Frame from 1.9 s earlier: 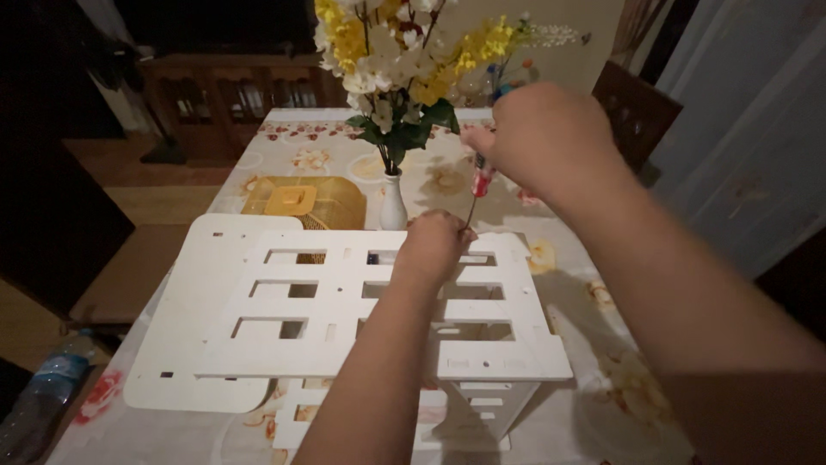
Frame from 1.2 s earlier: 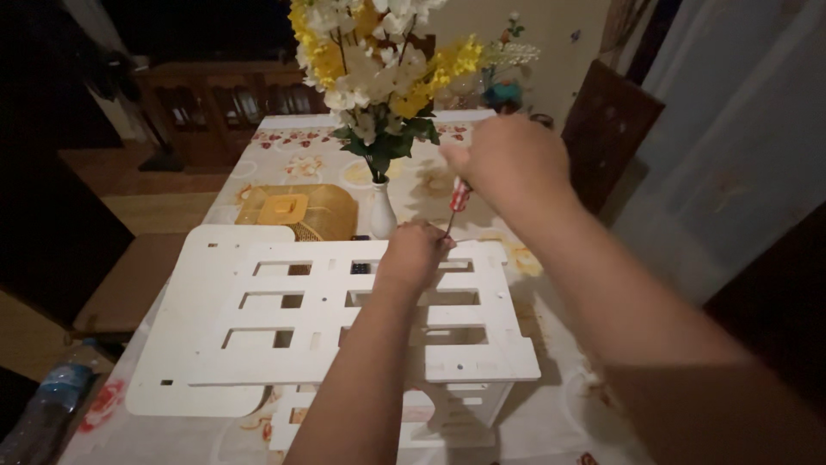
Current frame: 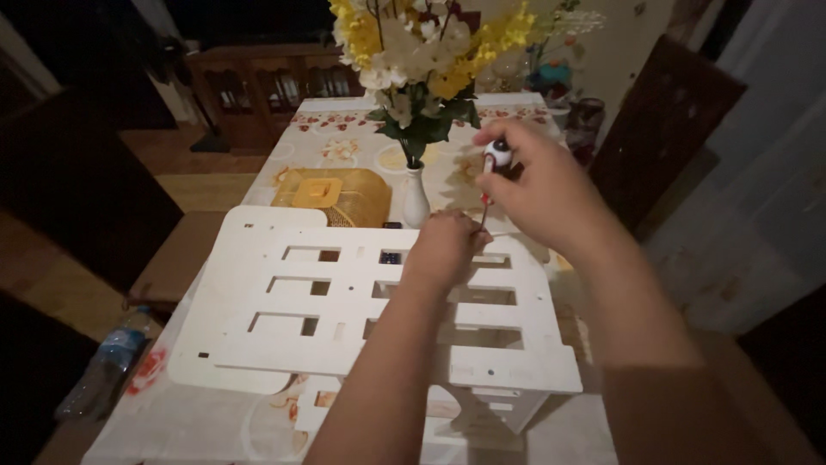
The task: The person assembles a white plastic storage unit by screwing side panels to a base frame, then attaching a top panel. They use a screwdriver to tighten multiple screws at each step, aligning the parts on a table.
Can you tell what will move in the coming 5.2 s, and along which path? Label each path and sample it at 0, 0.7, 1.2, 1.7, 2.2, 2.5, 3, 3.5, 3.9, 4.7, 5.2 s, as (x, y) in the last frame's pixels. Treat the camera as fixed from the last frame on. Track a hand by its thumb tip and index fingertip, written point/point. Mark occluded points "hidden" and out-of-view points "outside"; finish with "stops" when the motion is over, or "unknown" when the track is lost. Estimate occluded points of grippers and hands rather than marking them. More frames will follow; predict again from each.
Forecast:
screwdriver with flag-pattern handle: (488, 194) (503, 184) (510, 182) (514, 187) (515, 182) (508, 183) (517, 177) (507, 178) (503, 178) (504, 169) (496, 180)
right hand: (484, 180)/(483, 141) (492, 154)/(519, 128) (515, 145)/(532, 142) (541, 178)/(514, 138) (509, 124)/(564, 135) (529, 169)/(513, 139) (516, 122)/(560, 134) (513, 157)/(512, 133) (490, 142)/(509, 135) (490, 123)/(529, 121) (491, 149)/(505, 130)

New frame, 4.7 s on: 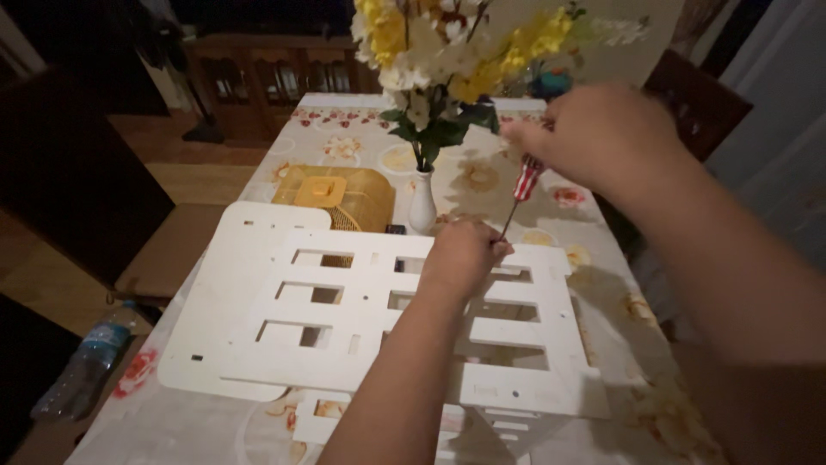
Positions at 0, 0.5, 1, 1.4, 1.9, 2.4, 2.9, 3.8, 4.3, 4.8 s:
right hand: (513, 140)/(551, 138) (514, 166)/(527, 147) (518, 172)/(519, 132) (530, 154)/(551, 146) (531, 180)/(522, 136) (530, 136)/(595, 153) (553, 164)/(553, 141) (533, 155)/(573, 152) (534, 187)/(536, 138) (527, 130)/(590, 157)

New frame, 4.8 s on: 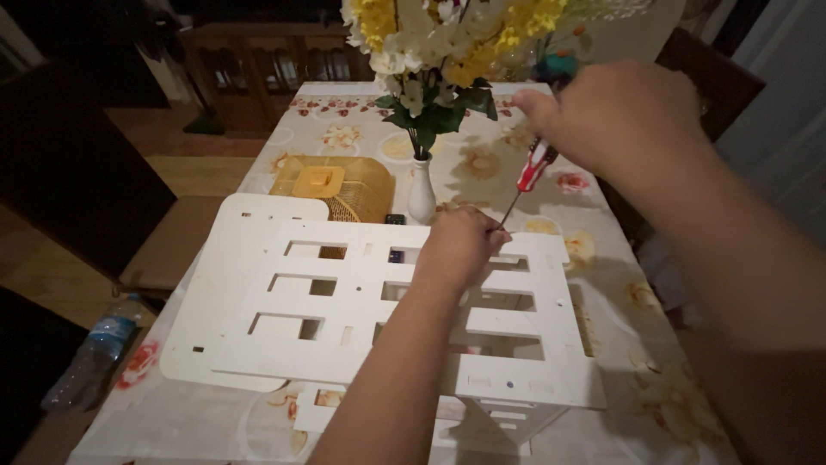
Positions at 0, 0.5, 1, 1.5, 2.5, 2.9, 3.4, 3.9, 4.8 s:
right hand: (523, 111)/(590, 139) (543, 159)/(548, 135) (532, 161)/(546, 121) (528, 116)/(599, 146) (530, 137)/(585, 129) (545, 145)/(549, 122) (533, 150)/(548, 127) (527, 125)/(592, 141) (534, 115)/(577, 162)

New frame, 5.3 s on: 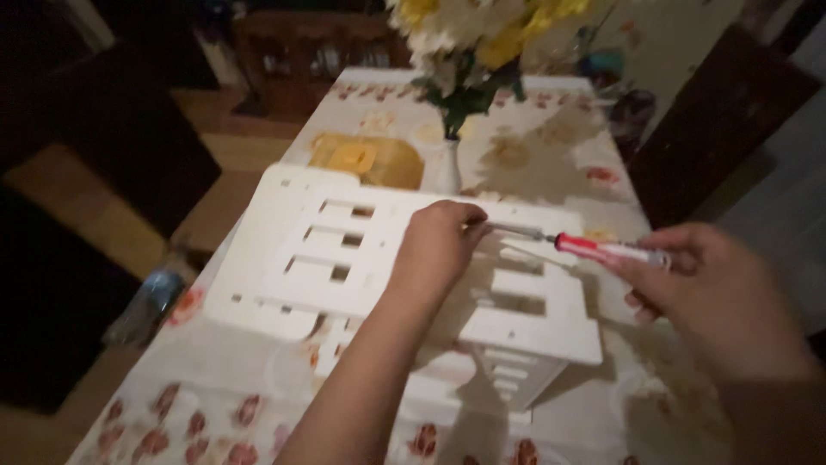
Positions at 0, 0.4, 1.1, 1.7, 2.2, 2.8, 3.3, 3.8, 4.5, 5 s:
screwdriver with flag-pattern handle: (577, 245) outside outside (214, 438) (201, 433) stops
white slotted plastic storage unit: (432, 287) (432, 287) (432, 287) (432, 287) (485, 297) (520, 286) (456, 280) (493, 298) (508, 306) (557, 303)
white rounded top panel: (261, 248) (261, 248) (261, 248) (261, 248) (261, 248) (261, 248) (261, 248) (261, 248) (261, 248) (288, 253)
left hand: (485, 232)/(480, 223) outside outside outside/(169, 460) (286, 442)/(267, 400) (384, 387)/(365, 385) (323, 332)/(328, 318) (341, 322)/(335, 295) (361, 323)/(350, 289) (272, 333)/(252, 314)
right hand: (614, 269)/(645, 265) outside/(493, 447) outside/(306, 451) (253, 443)/(257, 414) (368, 313)/(389, 246) (401, 296)/(376, 249) (512, 252)/(520, 223) (598, 298)/(611, 285) (594, 327)/(638, 318) (319, 394)/(326, 383)

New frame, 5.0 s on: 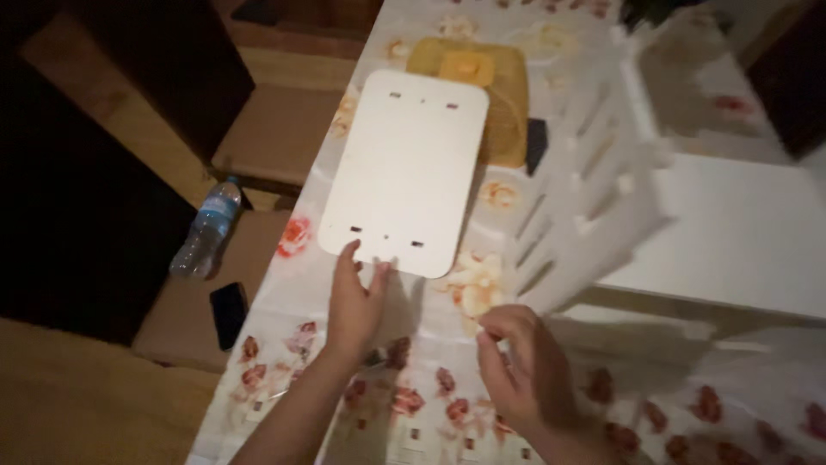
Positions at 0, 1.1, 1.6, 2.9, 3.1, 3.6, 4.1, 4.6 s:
white slotted plastic storage unit: (684, 245) (684, 245) (684, 245) (684, 245) (684, 245) (684, 245) (596, 279) (623, 283)
white rounded top panel: (405, 171) (402, 161) (350, 18) (747, 76) (751, 76) (719, 104) outside outside
left hand: (389, 263)/(358, 240) (309, 195)/(315, 205) (216, 127)/(269, 125) (526, 88)/(528, 107) (530, 93)/(525, 113) (513, 92)/(514, 107) (530, 203)/(505, 148) (573, 177)/(566, 153)
right hand: (486, 334)/(492, 323) (478, 219)/(470, 227) (572, 80)/(588, 49) outside outside outside (639, 228)/(677, 99) (683, 189)/(636, 114)

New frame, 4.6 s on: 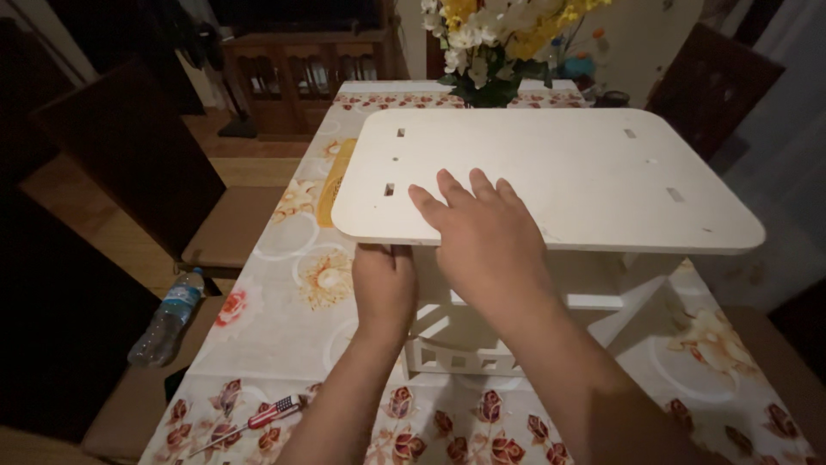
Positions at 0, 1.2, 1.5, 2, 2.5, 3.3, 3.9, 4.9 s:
white slotted plastic storage unit: (503, 314) (527, 307) (522, 302) (522, 302) (485, 303) stops
white rounded top panel: (532, 174) (530, 171) (536, 175) (517, 178) (524, 174) (521, 179) (511, 191) (406, 177)
left hand: (402, 232)/(401, 217) (400, 245)/(395, 220) (344, 247)/(319, 198) (605, 259)/(616, 197) (596, 252)/(641, 201) (585, 264)/(636, 207) (596, 247)/(580, 210) (201, 413)/(201, 411)
right hand: (457, 232)/(416, 189) (458, 231)/(417, 187) (458, 260)/(472, 187) (640, 257)/(771, 206) (637, 269)/(634, 250) (654, 282)/(653, 279) (599, 203)/(615, 174) (294, 391)/(291, 379)

